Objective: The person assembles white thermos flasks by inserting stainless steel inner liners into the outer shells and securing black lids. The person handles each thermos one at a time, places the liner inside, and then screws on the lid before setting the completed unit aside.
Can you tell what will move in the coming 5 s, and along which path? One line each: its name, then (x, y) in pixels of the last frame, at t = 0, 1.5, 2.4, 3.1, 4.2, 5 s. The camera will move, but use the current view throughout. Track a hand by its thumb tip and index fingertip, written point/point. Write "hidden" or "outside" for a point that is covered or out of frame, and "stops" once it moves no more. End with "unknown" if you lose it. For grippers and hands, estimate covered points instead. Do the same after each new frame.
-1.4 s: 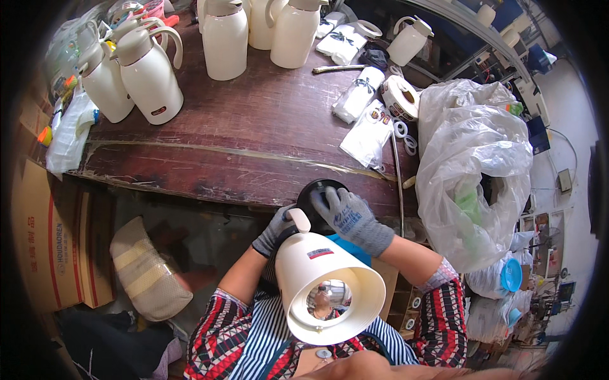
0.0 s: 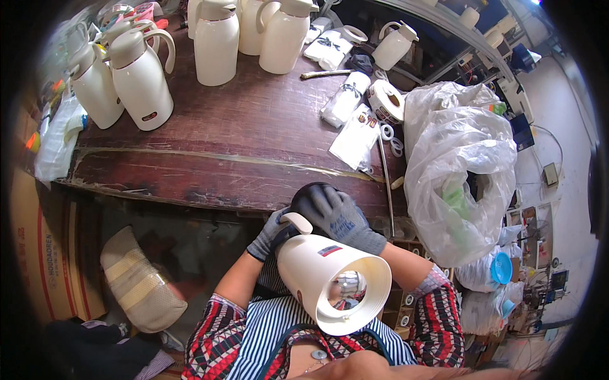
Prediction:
white thermos flask: (328, 275) (295, 238) (311, 233) (351, 253) (362, 258) (322, 257)
black round thermos base cap: (314, 202) (359, 232) (386, 234) (400, 257) hidden (393, 267)
left hand: (298, 223)/(301, 216) (239, 214)/(242, 213) (239, 206)/(235, 201) (296, 238)/(286, 224) (324, 292)/(326, 289) (283, 224)/(282, 222)
right hand: (320, 218)/(315, 194) (353, 282)/(362, 211) (405, 258)/(402, 198) (416, 247)/(398, 219) (386, 243)/(367, 233) (386, 302)/(377, 254)

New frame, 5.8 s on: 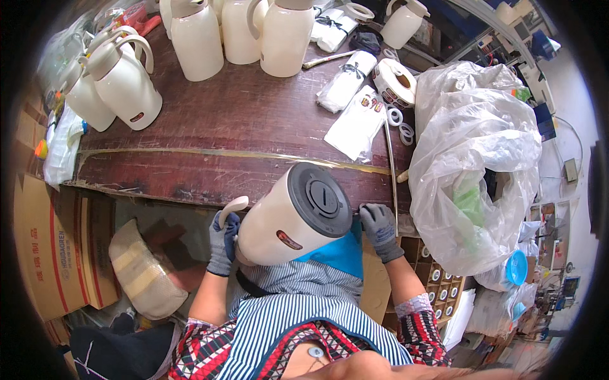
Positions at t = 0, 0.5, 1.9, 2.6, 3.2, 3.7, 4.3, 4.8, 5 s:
white thermos flask: (285, 220) (295, 225) (286, 257) (319, 233) (317, 269) (299, 227) (284, 239) (295, 230) (219, 180)
black round thermos base cap: (321, 199) (344, 204) (321, 257) (386, 252) (356, 228) (343, 217) (330, 235) (359, 228) hidden
small metal T-shaped key: (358, 211) (357, 188) (357, 176) (357, 176) (357, 176) (357, 176) (345, 237) (366, 240) (345, 207)
left hand: (232, 214)/(235, 204) (237, 227)/(233, 229) (258, 224)/(265, 217) (264, 204)/(261, 203) (268, 237)/(269, 231) (240, 222)/(246, 216) (242, 214)/(247, 209) (225, 210)/(224, 208) (144, 173)/(134, 163)
right hand: (359, 217)/(363, 206) (349, 190)/(353, 196) (351, 205)/(353, 172) (382, 286)/(378, 221) (356, 342)/(344, 299) (366, 188)/(372, 162) (357, 246)/(349, 234) (363, 241)/(362, 228) (348, 203)/(345, 194)

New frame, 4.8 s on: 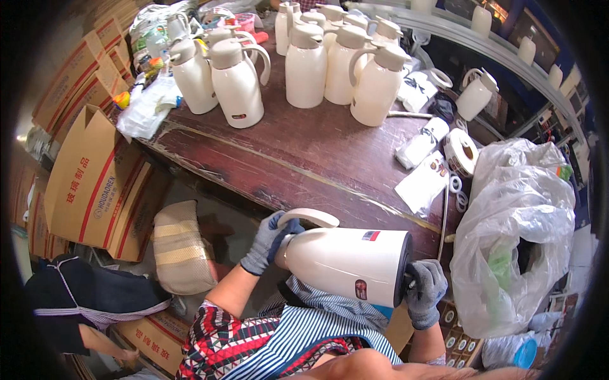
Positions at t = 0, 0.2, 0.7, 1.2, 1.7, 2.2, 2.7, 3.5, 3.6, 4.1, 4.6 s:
white thermos flask: (343, 263) (292, 197) (204, 115) (188, 99) stops
small metal T-shaped key: (410, 276) (399, 246) (408, 240) (416, 234) (423, 229) stops
white thermos flask: (305, 69) (305, 69) (305, 69) (311, 75) (327, 244) (367, 278) (367, 278) (349, 299) (353, 303) (368, 313) (371, 314)
shiny silver inner liner: hidden hidden hidden hidden (424, 360) (426, 359) (458, 359) (398, 330) (396, 327) hidden hidden
left hand: (296, 222)/(295, 221) (243, 163)/(238, 151) (208, 72)/(211, 70) (326, 48)/(318, 34) (290, 206)/(292, 186) (378, 255)/(388, 224) (428, 377)/(478, 327) (337, 252)/(345, 237) (339, 261)/(347, 245) (360, 275)/(364, 256) (365, 276)/(368, 258)
right hand: (407, 278)/(410, 265) (401, 245)/(402, 236) (403, 226)/(406, 217) (395, 254)/(409, 236) (418, 361)/(430, 360) (428, 363)/(438, 357) outside/(493, 357) (406, 344)/(420, 319) (398, 338)/(410, 314) (379, 339)/(397, 309) (377, 342)/(392, 317)

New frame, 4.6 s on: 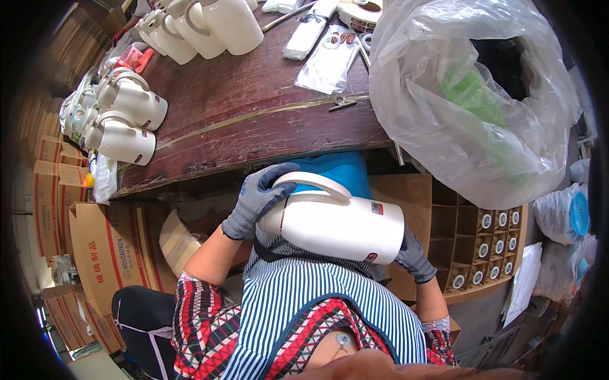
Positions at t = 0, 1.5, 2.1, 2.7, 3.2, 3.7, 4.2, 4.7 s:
white thermos flask: (338, 226) (340, 232) (337, 233) (336, 231) (334, 230) (324, 219) (264, 202) (293, 194)
shiny silver inner liner: hidden hidden hidden hidden hidden hidden (270, 208) (294, 193)
left hand: (295, 188)/(296, 168) (295, 189)/(298, 175) (294, 191)/(297, 177) (295, 188)/(297, 173) (285, 184)/(288, 182) (264, 182)/(268, 171) (271, 188)/(285, 185) (262, 216)/(272, 211)
right hand: (376, 256)/(385, 219) (378, 262)/(383, 226) (366, 266)/(371, 233) (361, 265)/(366, 228) (365, 255)/(366, 223) (367, 250)/(374, 206) (336, 169)/(338, 124) (516, 57)/(514, 47)

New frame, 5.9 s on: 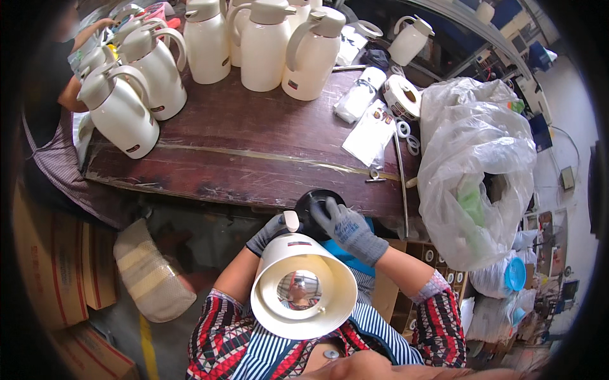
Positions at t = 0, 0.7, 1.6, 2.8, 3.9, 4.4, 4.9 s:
white thermos flask: (302, 283) (305, 281) (296, 285) (304, 242) (377, 252) (373, 269) (382, 266)
black round thermos base cap: (317, 211) (319, 208) (315, 206) (369, 247) (415, 255) (408, 276) (412, 269)
left hand: (296, 221)/(303, 220) (295, 218)/(302, 219) (277, 216)/(284, 221) (250, 208)/(254, 203) (326, 243)/(319, 241) (324, 248)/(321, 244) (338, 275)/(345, 269)
right hand: (316, 231)/(322, 200) (321, 221)/(323, 197) (330, 218)/(332, 189) (364, 298)/(361, 238) (416, 244)/(404, 223) (412, 264)/(413, 236) (400, 257)/(384, 243)

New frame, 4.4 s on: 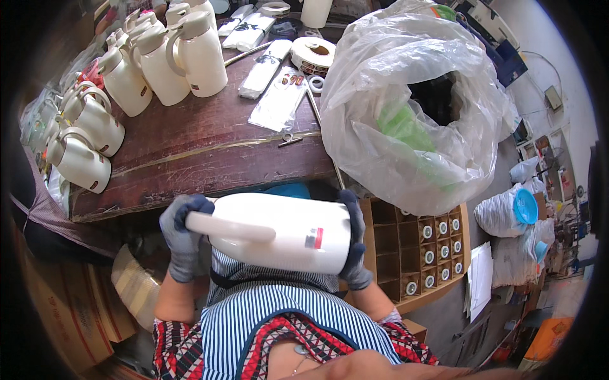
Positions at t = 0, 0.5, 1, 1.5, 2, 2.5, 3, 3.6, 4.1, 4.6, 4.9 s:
small metal T-shaped key: (289, 141) (289, 141) (289, 141) (289, 141) (289, 141) (289, 141) (289, 141) (289, 141) (280, 179) (280, 195) hidden
white thermos flask: (279, 232) (282, 226) (286, 238) (286, 197) (277, 217) (279, 218) (273, 241) (249, 204) (238, 210) (241, 217) (216, 208)
black round thermos base cap: (349, 235) (347, 225) (345, 214) (343, 202) (333, 215) (321, 229) (309, 204) (298, 184) (282, 192) (289, 202) hidden
left hand: (211, 218)/(208, 215) (233, 243)/(232, 235) (244, 221)/(239, 212) (227, 183)/(223, 176) (229, 194)/(226, 180) (225, 200)/(223, 193) (224, 206)/(224, 199) (197, 203)/(198, 204) (191, 206)/(191, 206) (190, 209)/(190, 208) (160, 212)/(152, 202)
right hand: (343, 219)/(345, 187) (339, 215)/(316, 204) (331, 211)/(330, 189) (337, 223)/(340, 187) (296, 263)/(279, 256) (334, 207)/(326, 175) (303, 312)/(277, 285) (288, 152)/(285, 133) (288, 180)/(282, 167) (279, 190)/(284, 187) (283, 188)/(285, 193)

